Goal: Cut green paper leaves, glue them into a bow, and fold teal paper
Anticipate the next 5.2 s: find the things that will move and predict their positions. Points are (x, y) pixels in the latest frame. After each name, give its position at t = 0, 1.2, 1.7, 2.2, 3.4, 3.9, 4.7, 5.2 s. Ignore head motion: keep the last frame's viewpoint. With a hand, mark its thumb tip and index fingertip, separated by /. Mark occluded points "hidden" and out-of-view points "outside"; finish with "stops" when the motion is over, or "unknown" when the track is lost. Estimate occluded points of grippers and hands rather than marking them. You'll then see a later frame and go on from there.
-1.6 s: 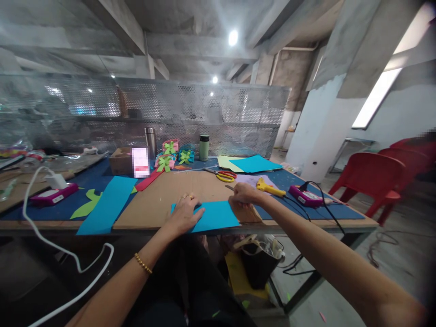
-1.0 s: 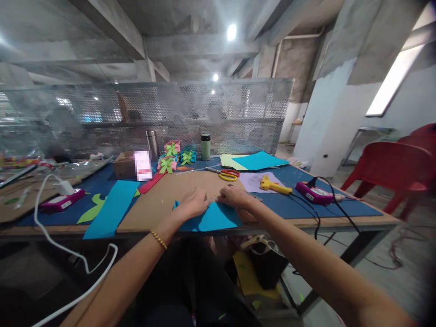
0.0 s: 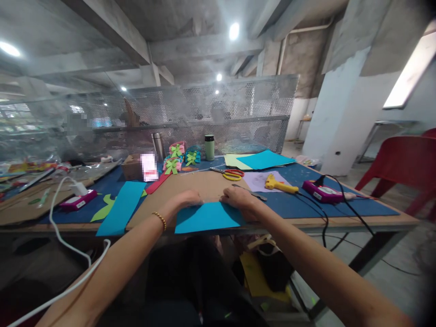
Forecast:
teal paper sheet: (210, 217) (212, 217) (205, 221) (199, 222) (202, 172) (200, 176) (196, 184) (201, 193)
left hand: (203, 206)/(199, 205) (200, 215)/(199, 208) (185, 226)/(191, 220) (183, 238)/(188, 214) unknown
right hand: (222, 200)/(226, 198) (223, 198)/(227, 200) (222, 201)/(226, 201) (220, 202)/(225, 201) (211, 165)/(215, 164) (215, 166)/(215, 163) (213, 171)/(216, 167) (212, 178)/(212, 170)

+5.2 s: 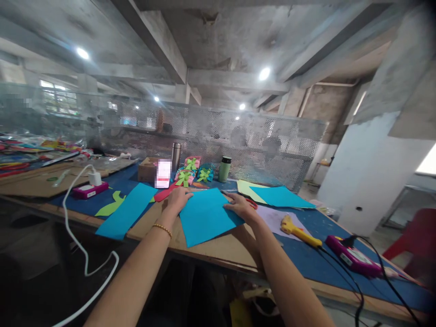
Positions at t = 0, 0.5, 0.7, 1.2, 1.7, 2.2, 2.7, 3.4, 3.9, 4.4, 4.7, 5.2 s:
left hand: (198, 192)/(193, 196) (202, 219)/(203, 215) (198, 222)/(201, 213) (194, 236)/(197, 217) (183, 225)/(183, 225) (184, 213)/(182, 213) (181, 215)/(181, 206) (180, 212)/(180, 203) (180, 212)/(180, 202) (180, 212)/(180, 204) (179, 212)/(178, 206) (177, 211)/(178, 208)
right hand: (223, 202)/(224, 194) (225, 201)/(225, 198) (235, 217)/(228, 210) (236, 233)/(221, 231) (231, 231)/(229, 237) (230, 224)/(236, 233) (229, 224)/(230, 219) (232, 222)/(232, 216) stops

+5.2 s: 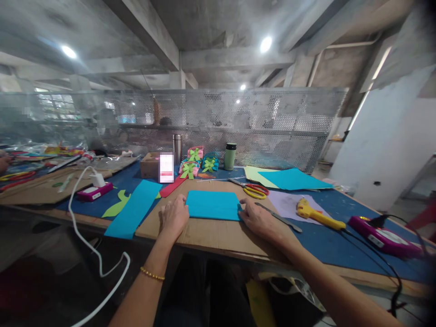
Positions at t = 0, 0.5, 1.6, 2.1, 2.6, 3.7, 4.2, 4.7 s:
left hand: (185, 205)/(185, 202) (184, 207)/(185, 203) (184, 207)/(184, 204) (187, 207)/(193, 211) (193, 210)/(201, 209) (201, 221)/(213, 212) (201, 220)/(213, 211) (221, 227)/(222, 218)
right hand: (243, 210)/(241, 205) (244, 210)/(242, 204) (244, 212)/(241, 205) (244, 212)/(240, 208) (243, 213)/(241, 218) (245, 230)/(243, 235) (228, 223)/(229, 230) (227, 225)/(226, 228)

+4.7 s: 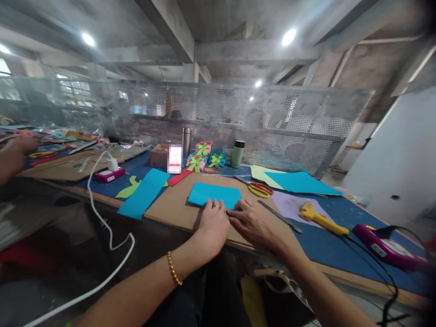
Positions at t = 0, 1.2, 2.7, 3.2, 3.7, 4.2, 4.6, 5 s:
left hand: (223, 219)/(225, 211) (202, 213)/(206, 199) (238, 236)/(230, 215) (213, 224)/(207, 207) (238, 233)/(231, 213) (242, 235)/(230, 212) (240, 232)/(230, 212) (202, 217)/(196, 202)
right hand: (230, 217)/(228, 220) (230, 217)/(229, 221) (254, 222)/(258, 230) (232, 217)/(229, 224) (228, 226)/(231, 231) (251, 227)/(244, 227) (234, 224)/(231, 229) (234, 224)/(232, 221)

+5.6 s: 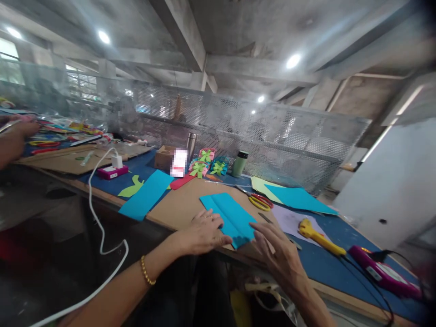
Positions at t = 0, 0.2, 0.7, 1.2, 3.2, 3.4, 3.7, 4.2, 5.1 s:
teal paper sheet: (230, 217) (234, 216) (228, 228) (221, 216) (331, 321) (244, 235) (224, 226) (223, 224) (222, 218)
left hand: (232, 237)/(223, 231) (234, 227)/(220, 221) (218, 248)/(227, 240) (187, 213)/(202, 216) unknown
right hand: (256, 235)/(247, 226) (253, 252)/(248, 236) (246, 268)/(240, 237) (242, 258)/(239, 234) (370, 278)/(357, 271) (270, 212)/(264, 211) (237, 209)/(234, 208) (248, 262)/(240, 233) (250, 230)/(257, 240)

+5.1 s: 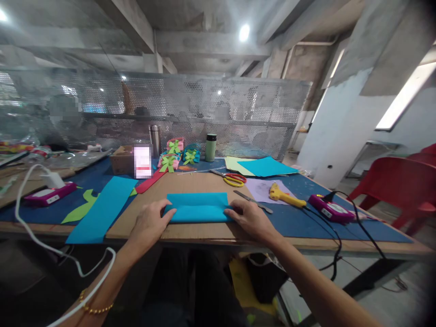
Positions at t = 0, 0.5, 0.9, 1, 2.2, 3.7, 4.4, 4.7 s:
left hand: (174, 208)/(172, 208) (174, 208)/(172, 197) (170, 208)/(172, 198) (170, 208)/(172, 198) (165, 210)/(165, 197) (178, 208)/(192, 206) (182, 212)/(201, 212) (182, 212)/(200, 211)
right hand: (226, 210)/(234, 217) (227, 211)/(229, 203) (227, 211)/(230, 203) (227, 211)/(230, 203) (228, 209)/(231, 205) (227, 210)/(232, 210) (235, 202)/(231, 206) (209, 237)/(208, 217)

